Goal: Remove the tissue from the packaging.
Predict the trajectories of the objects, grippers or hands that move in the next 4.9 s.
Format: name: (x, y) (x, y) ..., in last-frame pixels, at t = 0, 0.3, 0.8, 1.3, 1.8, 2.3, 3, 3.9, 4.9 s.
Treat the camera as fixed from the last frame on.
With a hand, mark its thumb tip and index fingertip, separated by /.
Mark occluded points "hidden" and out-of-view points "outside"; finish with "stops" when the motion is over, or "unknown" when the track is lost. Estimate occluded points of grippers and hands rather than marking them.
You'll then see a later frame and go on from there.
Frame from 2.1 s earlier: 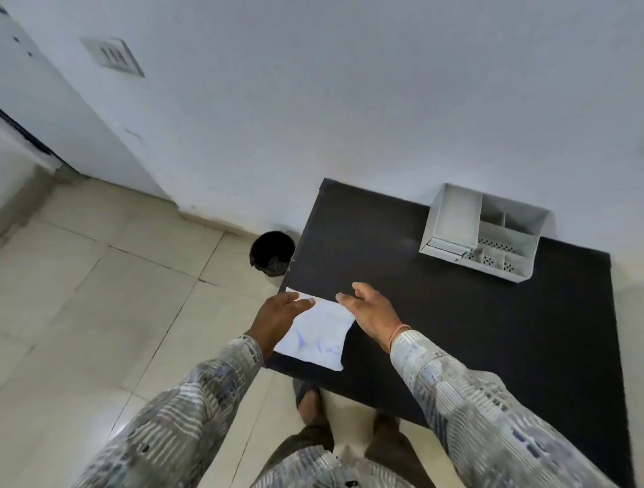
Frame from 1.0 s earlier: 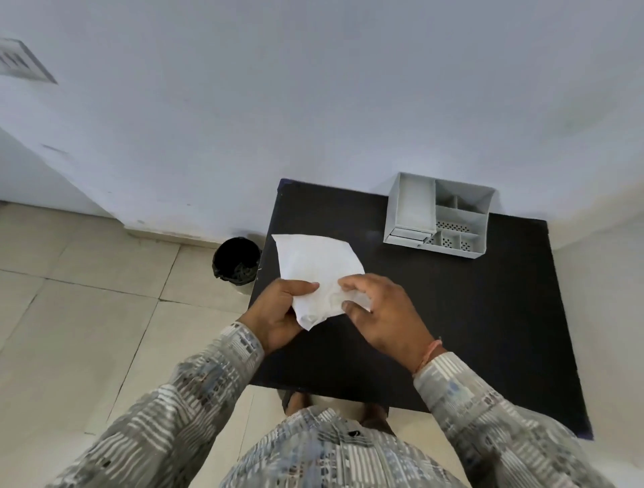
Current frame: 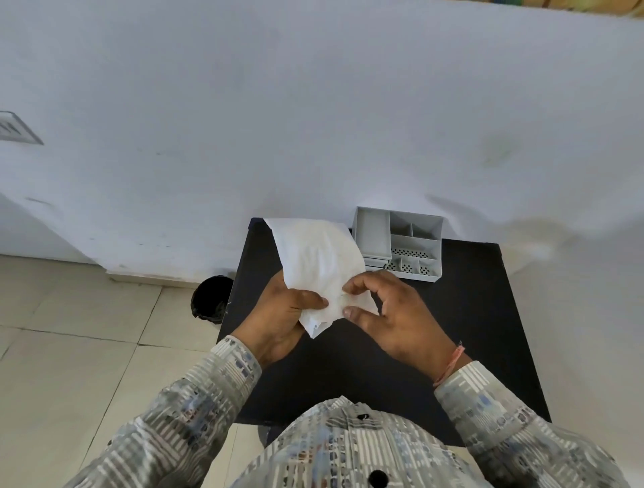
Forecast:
white paper wrapper with blue print: (320, 270) (345, 286) (375, 293) (315, 339) (280, 359) (271, 371) (279, 362) (275, 367) (262, 373)
left hand: (328, 306)/(328, 266) (329, 279)/(338, 273) (338, 302)/(332, 287) (287, 336)/(287, 324) (259, 349)/(262, 345) (246, 375)/(244, 371) (255, 355)/(254, 352) (261, 350)/(261, 347) (247, 360)/(244, 352)
right hand: (347, 313)/(346, 305) (377, 300)/(379, 298) (421, 266)/(418, 268) (350, 348)/(338, 342) (311, 363)/(310, 356) (294, 377)/(294, 375) (308, 366)/(307, 362) (302, 363)/(307, 362) (309, 371)/(313, 368)

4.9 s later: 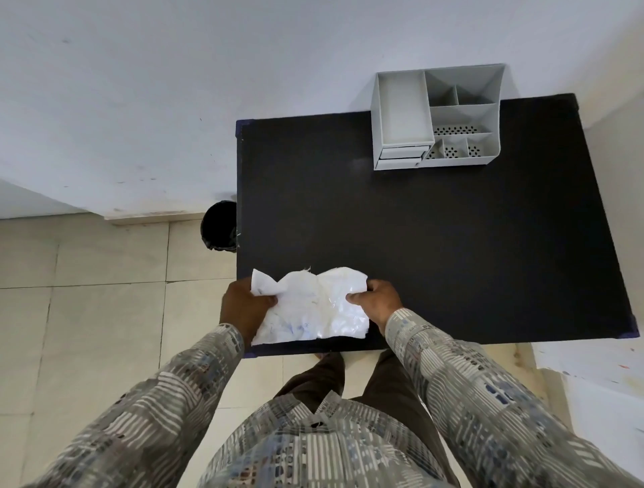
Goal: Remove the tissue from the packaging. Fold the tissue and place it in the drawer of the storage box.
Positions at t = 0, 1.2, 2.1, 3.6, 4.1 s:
white paper wrapper with blue print: (297, 310) (310, 288) (374, 281) stops
white tissue: (340, 302) (375, 259) (438, 175) (487, 207) (467, 189)
left hand: (276, 298)/(270, 290) (311, 248)/(304, 233) (438, 194)/(434, 171) (450, 181)/(440, 176) (447, 152)/(441, 143)
right hand: (348, 296)/(352, 291) (403, 251)/(393, 239) (500, 202)/(476, 165) (544, 229)/(532, 198) (501, 202)/(481, 189)

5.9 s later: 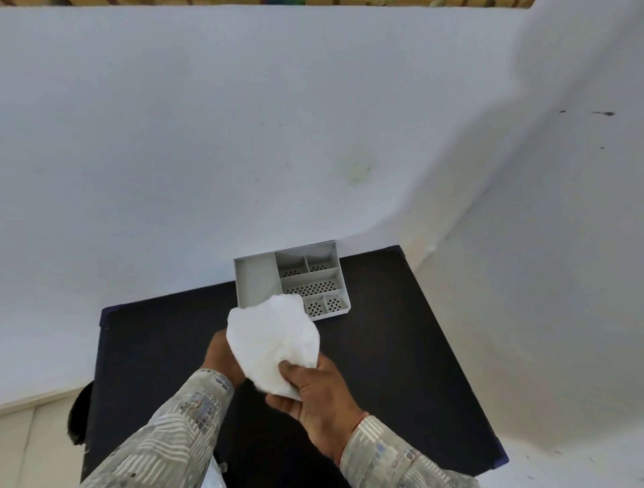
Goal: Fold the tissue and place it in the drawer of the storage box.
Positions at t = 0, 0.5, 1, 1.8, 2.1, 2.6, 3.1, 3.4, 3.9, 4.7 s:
white tissue: (273, 340) (283, 333) (298, 351) (316, 356) (314, 353) (301, 356) (274, 362) (273, 349) (271, 345) (268, 343)
grey upper drawer of storage box: hidden hidden hidden (265, 324) (263, 331) (257, 349) (256, 339) stops
grey lower drawer of storage box: hidden hidden (255, 351) (269, 328) hidden hidden hidden hidden hidden hidden
right hand: (279, 363)/(280, 344) (290, 354)/(289, 337) (306, 371)/(303, 357) (320, 374)/(321, 359) (317, 372)/(319, 355) (305, 374)/(305, 360) (286, 370)/(289, 362) (281, 358)/(287, 339) (286, 343)/(290, 327) (278, 357)/(281, 346)

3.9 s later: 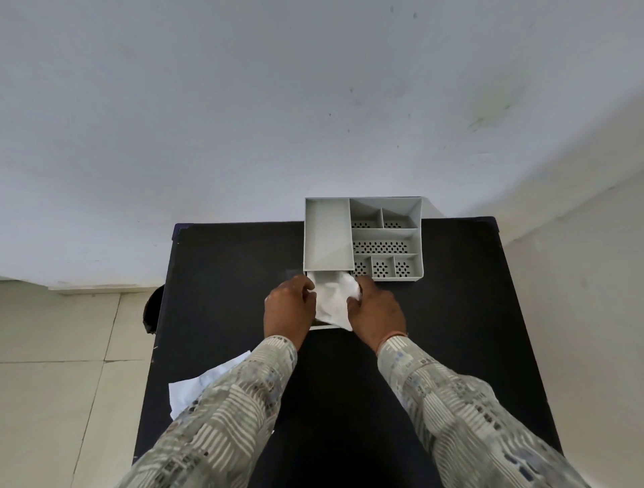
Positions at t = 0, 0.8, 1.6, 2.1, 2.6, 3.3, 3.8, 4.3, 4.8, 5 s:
left hand: (309, 296)/(312, 291) (306, 299)/(311, 291) (317, 291)/(317, 281) (318, 306)/(327, 300) (322, 312)/(330, 298) (320, 307)/(324, 288) (325, 304)/(320, 281) (323, 304)/(326, 290) (323, 298)/(324, 284) (324, 298)/(317, 286)
right hand: (350, 300)/(355, 284) (338, 311)/(341, 299) (349, 306)/(347, 279) (336, 309)/(331, 306) (355, 301)/(358, 288) (332, 323)/(349, 311) (338, 314)/(347, 318) (333, 303)/(348, 288) (342, 302)/(344, 277) (344, 300)/(345, 275)

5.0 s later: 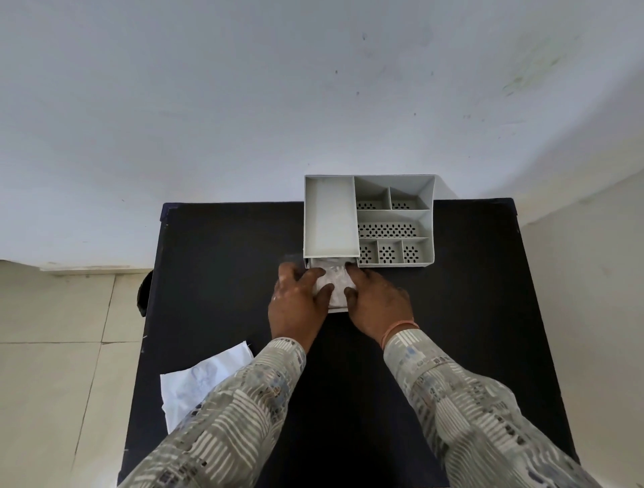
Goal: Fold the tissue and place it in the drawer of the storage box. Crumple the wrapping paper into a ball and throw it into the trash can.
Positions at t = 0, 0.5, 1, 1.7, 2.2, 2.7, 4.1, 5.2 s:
white paper wrapper with blue print: (198, 381) (198, 381) (198, 381) (198, 381) (198, 381) (198, 381) (203, 422) outside
white tissue: (335, 283) (337, 280) (339, 275) (328, 264) (337, 262) (330, 264) hidden hidden
grey upper drawer of storage box: (333, 286) (333, 286) (333, 277) (329, 267) stops
left hand: (326, 287)/(318, 273) (327, 304)/(325, 277) (321, 289)/(337, 253) (310, 275)/(306, 269) (316, 297)/(318, 268) (319, 298)/(321, 259) (219, 419)/(186, 379) outside
right hand: (348, 289)/(349, 261) (349, 321)/(352, 279) (353, 295)/(342, 259) (352, 280)/(346, 275) (355, 297)/(358, 274) (338, 303)/(341, 265) (232, 401)/(239, 395) outside

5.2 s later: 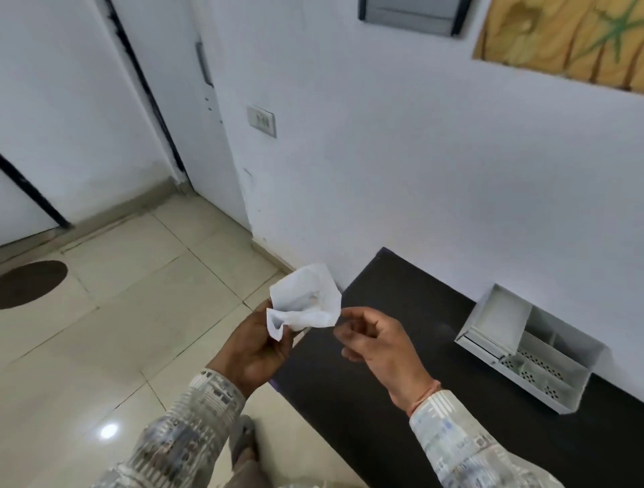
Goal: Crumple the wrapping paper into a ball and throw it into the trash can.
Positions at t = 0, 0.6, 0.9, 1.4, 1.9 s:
white paper wrapper with blue print: (304, 300) (170, 185) (212, 167) (295, 202) (314, 275)
left hand: (288, 304)/(300, 294) (199, 216)/(204, 220) (235, 194)/(236, 205) (283, 219)/(285, 224) (300, 265)/(301, 267)
right hand: (337, 327)/(336, 313) (208, 214)/(202, 212) (231, 200)/(237, 196) (300, 221)/(302, 225) (310, 286)/(313, 292)

